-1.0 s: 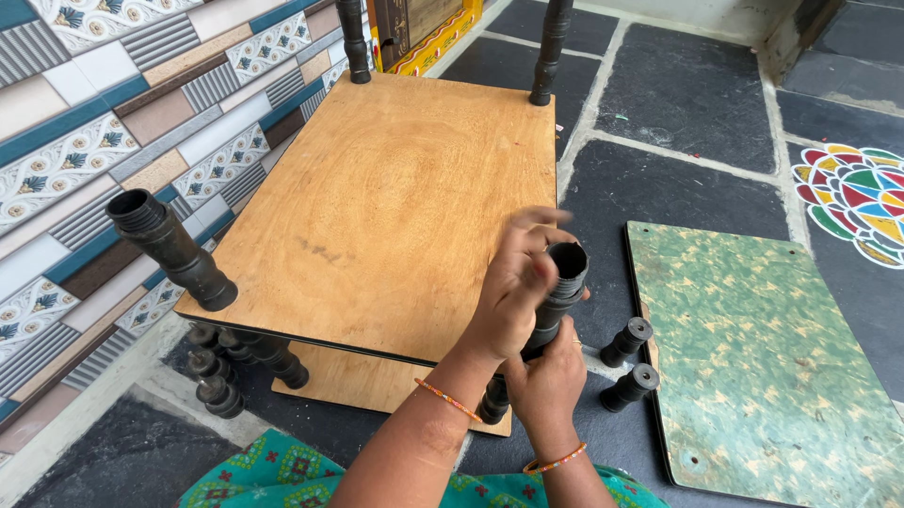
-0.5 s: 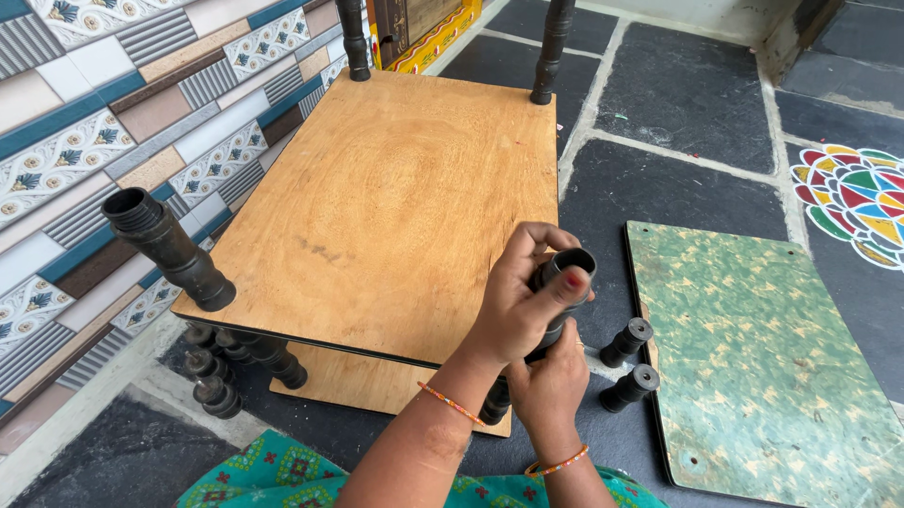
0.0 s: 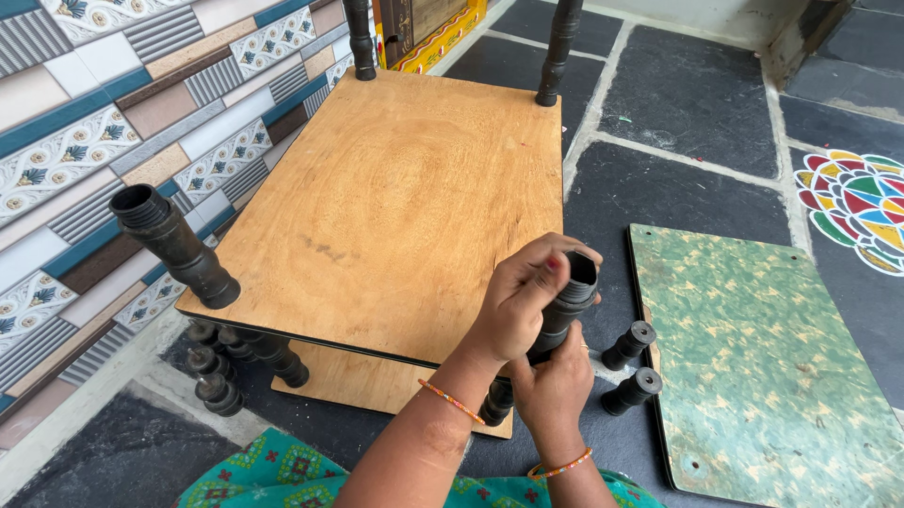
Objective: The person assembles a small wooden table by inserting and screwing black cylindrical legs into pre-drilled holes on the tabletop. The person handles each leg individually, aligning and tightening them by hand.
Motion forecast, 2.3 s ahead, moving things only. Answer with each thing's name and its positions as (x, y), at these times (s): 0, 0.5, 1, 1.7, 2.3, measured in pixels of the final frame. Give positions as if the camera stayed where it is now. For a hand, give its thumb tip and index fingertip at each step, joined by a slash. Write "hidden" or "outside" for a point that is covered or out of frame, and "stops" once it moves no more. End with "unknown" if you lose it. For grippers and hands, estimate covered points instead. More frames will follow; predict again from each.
left hand: (562, 262)/(587, 265) (573, 283)/(569, 248) (621, 297)/(598, 264) (620, 282)/(622, 250) (612, 294)/(632, 251)

